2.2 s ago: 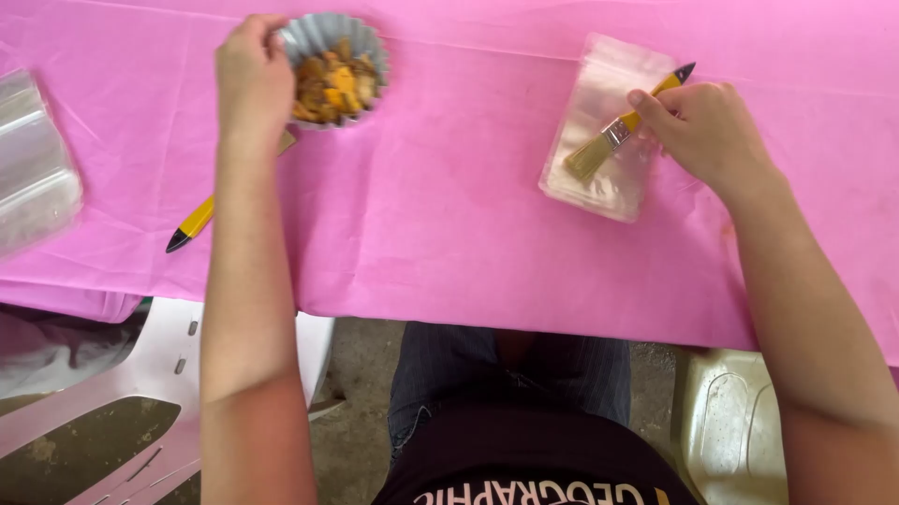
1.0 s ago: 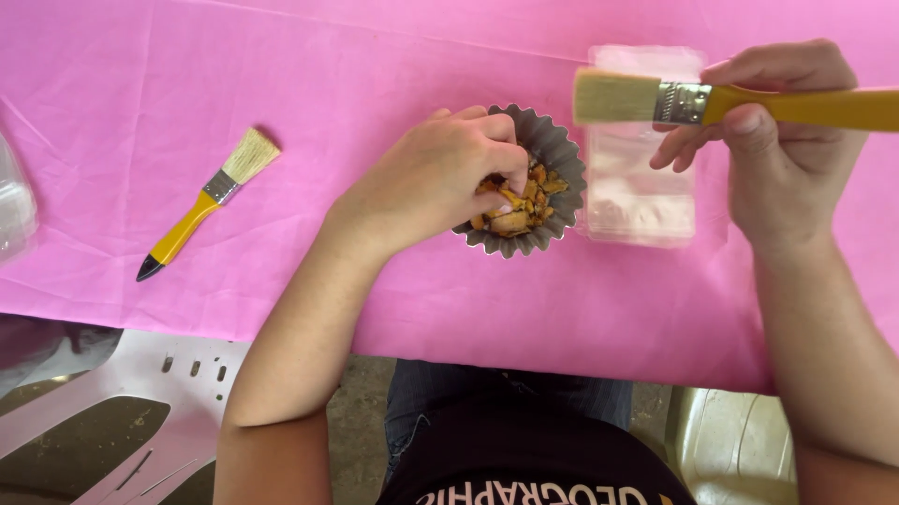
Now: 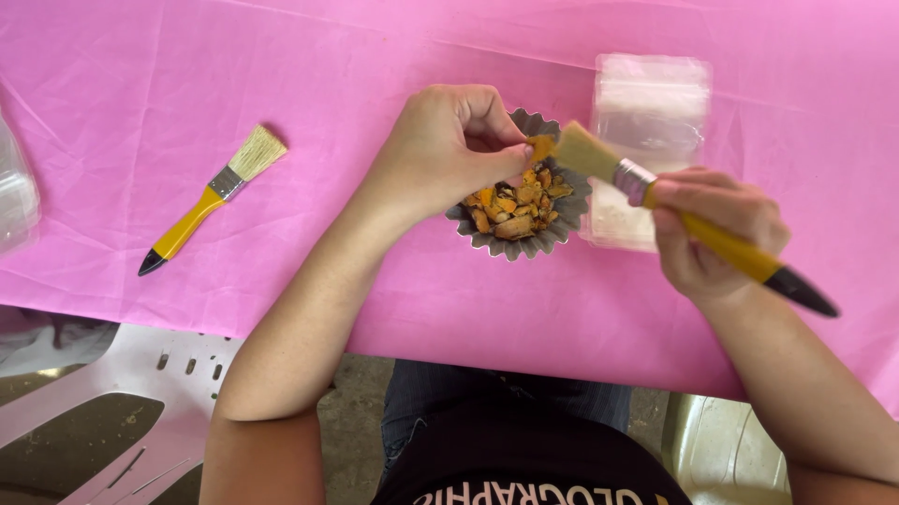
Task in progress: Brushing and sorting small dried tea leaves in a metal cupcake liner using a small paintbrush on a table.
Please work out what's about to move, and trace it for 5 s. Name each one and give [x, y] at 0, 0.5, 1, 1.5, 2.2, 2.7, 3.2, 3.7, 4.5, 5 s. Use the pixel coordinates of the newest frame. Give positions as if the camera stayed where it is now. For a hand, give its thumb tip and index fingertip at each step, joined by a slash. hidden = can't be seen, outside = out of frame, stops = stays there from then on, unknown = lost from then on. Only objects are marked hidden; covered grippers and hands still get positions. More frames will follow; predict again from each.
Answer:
yellow-handled paintbrush: [691, 217] [704, 225] [665, 246] [667, 225] [757, 185] [661, 179] [753, 168] [735, 189] [728, 197] [726, 213]
dried orange-colored slice: [542, 147] [560, 159] [545, 158] [545, 155] [561, 152] [563, 166] [571, 122] [557, 143] [550, 150] [552, 159]
left hand: [526, 156]/[517, 159] [530, 169]/[520, 174] [535, 167]/[524, 176] [528, 170]/[520, 178] [537, 147]/[528, 150] [575, 149]/[571, 137] [544, 143]/[566, 99] [531, 162]/[555, 137] [522, 165]/[549, 142] [526, 170]/[556, 147]
right hand: [662, 204]/[657, 194] [673, 209]/[678, 196] [633, 237]/[635, 219] [635, 209]/[648, 205] [751, 187]/[750, 157] [659, 198]/[645, 159] [761, 187]/[742, 131] [717, 174]/[680, 150] [708, 188]/[672, 160] [705, 208]/[676, 180]

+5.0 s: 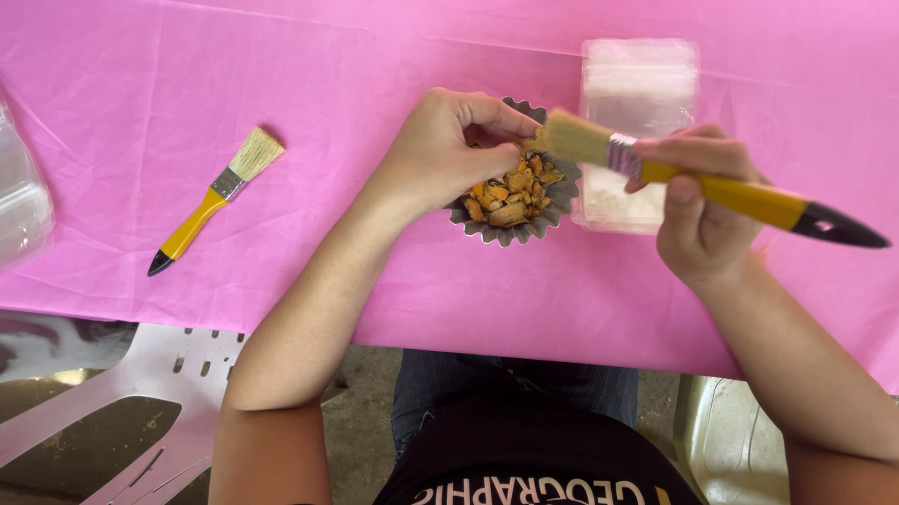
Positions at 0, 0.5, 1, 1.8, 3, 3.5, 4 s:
yellow-handled paintbrush: [707, 184] [682, 179] [727, 154] [731, 147] [736, 130] [659, 194] [635, 194]
dried orange-colored slice: [537, 142] [532, 142] [540, 119] [524, 136] [532, 124] [528, 110] [523, 113]
left hand: [511, 154]/[539, 130] [510, 151]/[539, 134] [532, 148]/[536, 111] [529, 151]/[541, 140] [517, 123]/[557, 72] [530, 114]/[538, 92] [523, 113]/[531, 108]
right hand: [684, 179]/[657, 154] [660, 175]/[635, 154] [713, 149]/[684, 125] [713, 145]/[679, 116] [738, 131]/[714, 93] [643, 196]/[636, 165] [617, 193]/[613, 165]

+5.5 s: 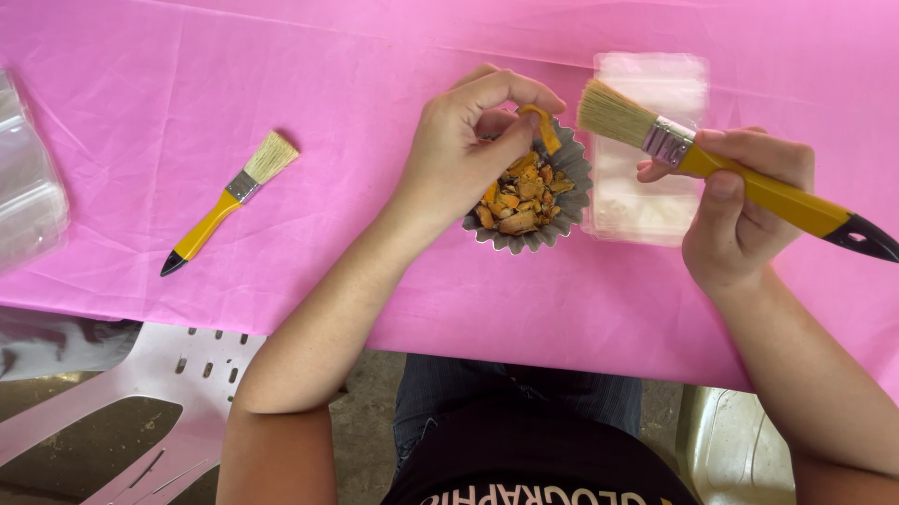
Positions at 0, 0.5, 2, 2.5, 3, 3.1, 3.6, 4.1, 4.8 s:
yellow-handled paintbrush: [739, 178] [711, 184] [665, 176] [669, 199] [652, 209] [659, 189] [676, 183] [686, 184] [659, 206]
dried orange-colored slice: [544, 126] [550, 112] [544, 130] [551, 137] [552, 149] [552, 152] [559, 152] [560, 153] [550, 158]
left hand: [533, 120]/[559, 111] [545, 117]/[543, 86] [529, 145]/[535, 36] [537, 153]/[546, 49] [544, 159]/[554, 56] [539, 161]/[552, 56] [538, 167]/[557, 61] [538, 164]/[562, 64] [540, 167]/[557, 69]
right hand: [728, 174]/[717, 145] [701, 188]/[692, 156] [647, 168]/[642, 145] [651, 191]/[644, 171] [628, 207]/[622, 177] [638, 174]/[636, 165] [650, 168]/[648, 149] [659, 172]/[656, 150] [640, 192]/[633, 181]

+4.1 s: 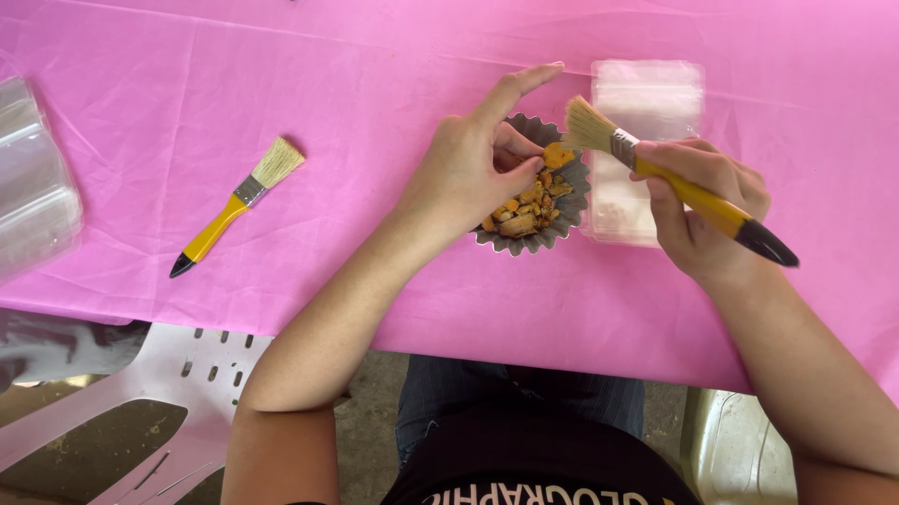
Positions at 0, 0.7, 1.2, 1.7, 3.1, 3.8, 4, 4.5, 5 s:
yellow-handled paintbrush: [680, 185] [654, 207] [659, 201] [664, 191] [656, 196] [708, 197] [709, 203] [668, 211] [650, 218]
dried orange-colored slice: [556, 156] [547, 161] [543, 163] [548, 158] [547, 149] [541, 119] [539, 120] [553, 137] [547, 120]
left hand: [536, 166]/[557, 70] [537, 170]/[552, 75] [540, 167]/[548, 70] [532, 166]/[550, 70] [533, 162]/[547, 66] [527, 139]/[559, 103] [539, 136]/[543, 112] [551, 134]/[564, 123] [542, 122]/[558, 115]
right hand: [654, 173]/[650, 152] [635, 193]/[629, 182] [641, 189]/[635, 178] [650, 172]/[641, 162] [635, 182]/[635, 168] [696, 192]/[689, 164] [699, 207]/[691, 174] [652, 205]/[644, 180] [624, 213]/[615, 188]

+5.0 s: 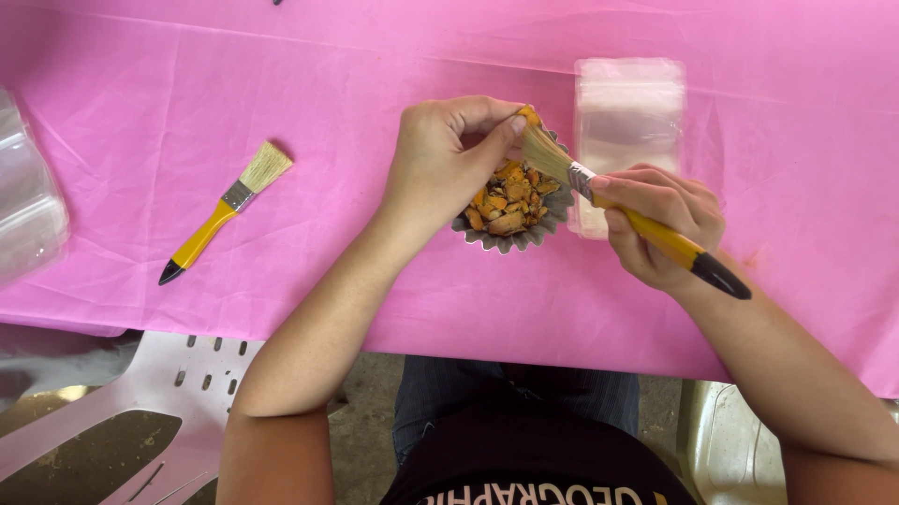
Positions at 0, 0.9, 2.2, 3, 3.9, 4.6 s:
yellow-handled paintbrush: [632, 213] [630, 209] [633, 212] [644, 216] [638, 219] [645, 227]
right hand: [607, 209]/[597, 185] [615, 200]/[604, 182] [611, 210]/[597, 181] [620, 216]/[608, 184] [616, 219]/[604, 187] [623, 232]/[607, 195]

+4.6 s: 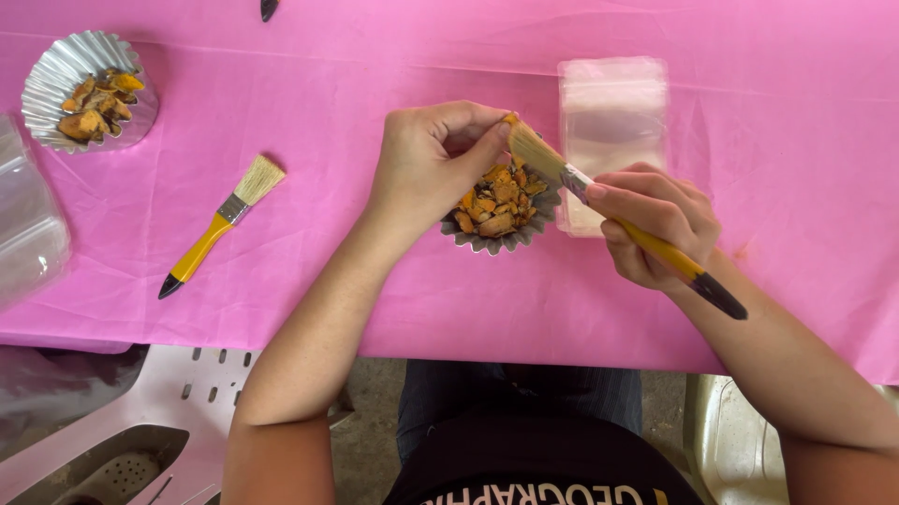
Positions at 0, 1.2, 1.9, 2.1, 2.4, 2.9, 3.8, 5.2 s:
yellow-handled paintbrush: [625, 222] [642, 211] [622, 227] [600, 221] [593, 233] [609, 215] [667, 115] [665, 202]
dried orange-colored slice: [511, 122] [507, 150] [511, 169] [509, 165] [508, 167] [509, 160] [545, 154] [526, 130]
left hand: [511, 131]/[522, 122] [492, 151]/[522, 139] [495, 169]/[507, 154] [494, 168]/[506, 153] [495, 168]/[507, 153] [494, 166]/[504, 150] [540, 158]/[550, 161] [527, 139]/[528, 129]
right hand: [603, 227]/[587, 192] [614, 229]/[612, 189] [600, 238]/[586, 213] [576, 224]/[563, 207] [566, 237]/[549, 216] [586, 218]/[568, 196] [661, 135]/[656, 123] [647, 213]/[634, 173]

